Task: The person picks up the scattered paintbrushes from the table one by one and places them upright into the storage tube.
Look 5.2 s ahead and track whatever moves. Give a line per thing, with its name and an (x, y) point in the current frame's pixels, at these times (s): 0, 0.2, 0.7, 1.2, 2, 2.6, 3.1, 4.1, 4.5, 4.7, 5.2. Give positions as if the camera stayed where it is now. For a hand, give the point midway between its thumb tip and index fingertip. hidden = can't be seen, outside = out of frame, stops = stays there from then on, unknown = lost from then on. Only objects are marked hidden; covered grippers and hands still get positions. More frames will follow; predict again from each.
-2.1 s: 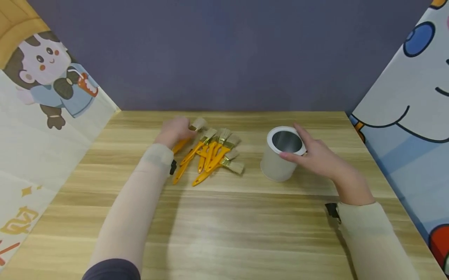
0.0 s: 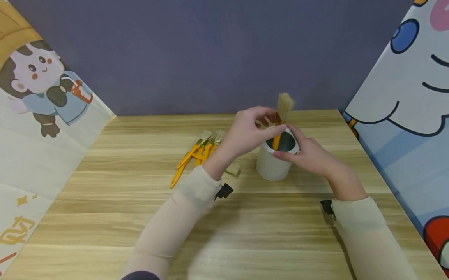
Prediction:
orange-handled paintbrush: (280, 124) (279, 132) (277, 138) (284, 149) stops
left hand: (285, 122) (286, 127) (280, 137) (275, 134) (221, 110) (199, 125) (202, 136) (200, 136) (197, 138) (194, 141) (197, 138)

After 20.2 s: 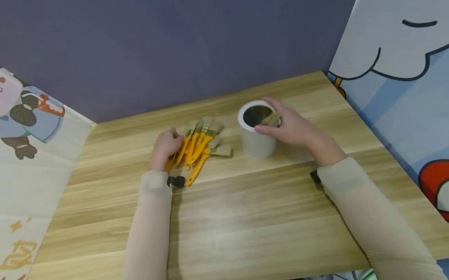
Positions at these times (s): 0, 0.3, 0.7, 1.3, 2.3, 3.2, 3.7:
orange-handled paintbrush: (170, 162) (171, 161) (170, 161) (168, 165) (168, 165) (161, 146) (166, 96)
left hand: (179, 140) (180, 141) (182, 140) (179, 119) (173, 147) (164, 138) (166, 89)

